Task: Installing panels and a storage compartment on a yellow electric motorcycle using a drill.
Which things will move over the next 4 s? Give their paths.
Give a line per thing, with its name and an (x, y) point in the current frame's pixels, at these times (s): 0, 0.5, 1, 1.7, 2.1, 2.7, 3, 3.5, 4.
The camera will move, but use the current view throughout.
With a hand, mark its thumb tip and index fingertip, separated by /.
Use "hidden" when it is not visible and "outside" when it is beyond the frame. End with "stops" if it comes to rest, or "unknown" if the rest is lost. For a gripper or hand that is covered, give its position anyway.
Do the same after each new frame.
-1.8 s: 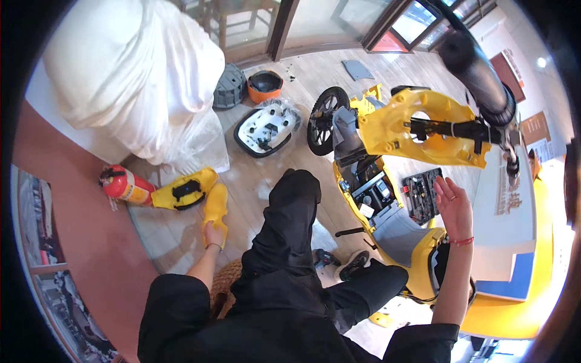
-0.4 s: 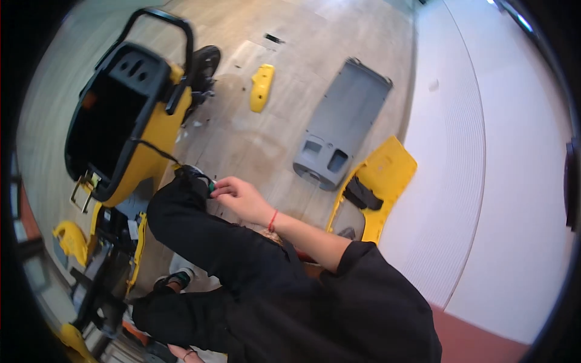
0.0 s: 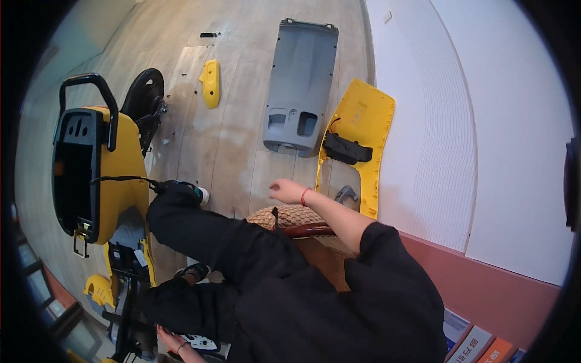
gray inner leg-shield panel with storage pockets: (300, 89) (300, 89) (295, 83) (291, 84) (294, 54) (240, 1) (158, 61) (119, 261) (92, 274)
left hand: (157, 331)/(157, 326) (177, 360)/(177, 356) (198, 361)/(196, 360) (199, 355)/(198, 354) (174, 345)/(167, 345) (153, 333)/(150, 333) (165, 353)/(161, 350) outside outside
right hand: (269, 196)/(272, 188) (295, 159)/(299, 158) (298, 148)/(295, 131) (288, 84)/(285, 77) (350, 31)/(354, 37) unknown

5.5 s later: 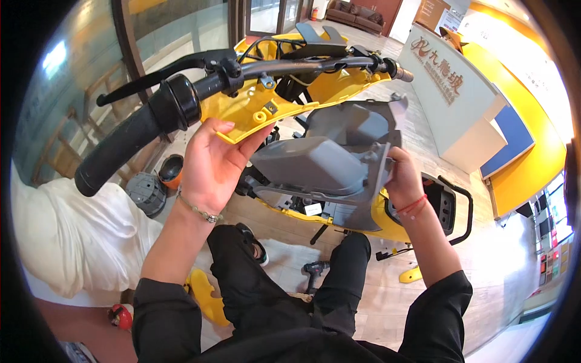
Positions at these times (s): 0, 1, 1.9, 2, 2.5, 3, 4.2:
gray inner leg-shield panel with storage pockets: (331, 163) (300, 167) (318, 149) (318, 148) (319, 153) (308, 150) (307, 150)
yellow handlebar cover: (286, 100) (295, 94) (275, 94) (275, 94) (272, 99) (287, 102) (292, 90)
left hand: (228, 121)/(250, 102) (216, 109)/(241, 94) (212, 109)/(238, 90) (212, 109)/(238, 90) (218, 113)/(238, 90) (214, 110)/(243, 95) (217, 107)/(242, 93)
right hand: (386, 151)/(380, 147) (345, 151)/(346, 146) (365, 129)/(365, 128) (364, 128)/(363, 128) (364, 130)/(363, 130) (358, 133)/(355, 134) (354, 120)/(353, 95)

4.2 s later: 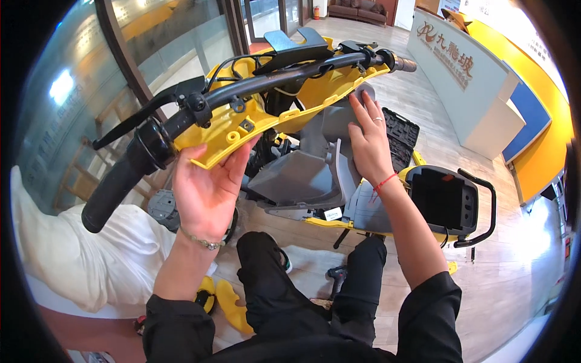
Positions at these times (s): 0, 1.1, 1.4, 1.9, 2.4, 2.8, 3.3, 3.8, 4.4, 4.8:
gray inner leg-shield panel with storage pockets: (310, 163) (303, 164) (305, 162) (306, 156) (301, 162) (293, 159) (316, 173) (316, 170) (349, 233) (320, 213)
yellow handlebar cover: (277, 109) (306, 106) (303, 103) (299, 100) (279, 101) (281, 101) (282, 104) (281, 102) (283, 99) (288, 99)
left hand: (201, 141)/(228, 119) (189, 133)/(218, 114) (182, 137)/(231, 116) (254, 125)/(250, 98) (274, 121)/(273, 107) (283, 113)/(277, 101) (277, 112)/(269, 95) (278, 107)/(273, 92) (282, 104)/(278, 89) (283, 108)/(282, 94)
right hand: (356, 126)/(353, 98) (323, 111)/(336, 82) (338, 116)/(346, 87) (344, 123)/(351, 92) (332, 127)/(343, 94) (327, 114)/(342, 84) (351, 150)/(358, 116) (344, 156)/(337, 149) (415, 203)/(404, 206) (342, 141)/(336, 146)

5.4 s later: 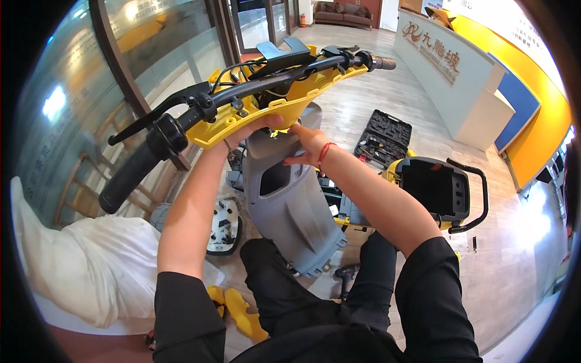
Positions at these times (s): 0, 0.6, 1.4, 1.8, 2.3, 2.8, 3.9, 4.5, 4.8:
gray inner leg-shield panel with storage pockets: (289, 200) (292, 189) (290, 184) (275, 179) (264, 180) (262, 172) (230, 179) (243, 169) (244, 169)
yellow handlebar cover: (277, 107) (273, 111) (262, 66) stops
left hand: (281, 120)/(276, 103) (272, 128)/(265, 114) (266, 155)/(257, 149) (257, 156)/(251, 146) (231, 185)/(212, 160) (212, 180)/(197, 154) (329, 195)/(332, 188) (306, 173)/(297, 168) (302, 171)/(292, 166)
right hand: (288, 122)/(290, 133) (290, 132)/(285, 133) (291, 127)/(280, 122) (309, 241)/(309, 251) (304, 238)/(294, 244) (304, 233)/(304, 236) (283, 212)/(271, 214) (289, 212)/(274, 220) (286, 212)/(271, 221)

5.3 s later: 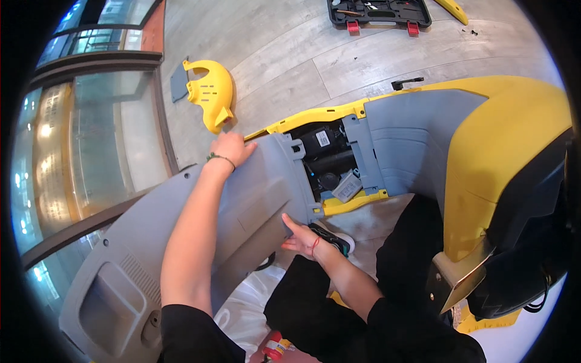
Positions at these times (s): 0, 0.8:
gray inner leg-shield panel with storage pockets: (191, 236) (210, 228)
left hand: (258, 147)/(243, 146) (275, 154)/(250, 140)
right hand: (287, 215)/(281, 228) (298, 216)/(296, 214)

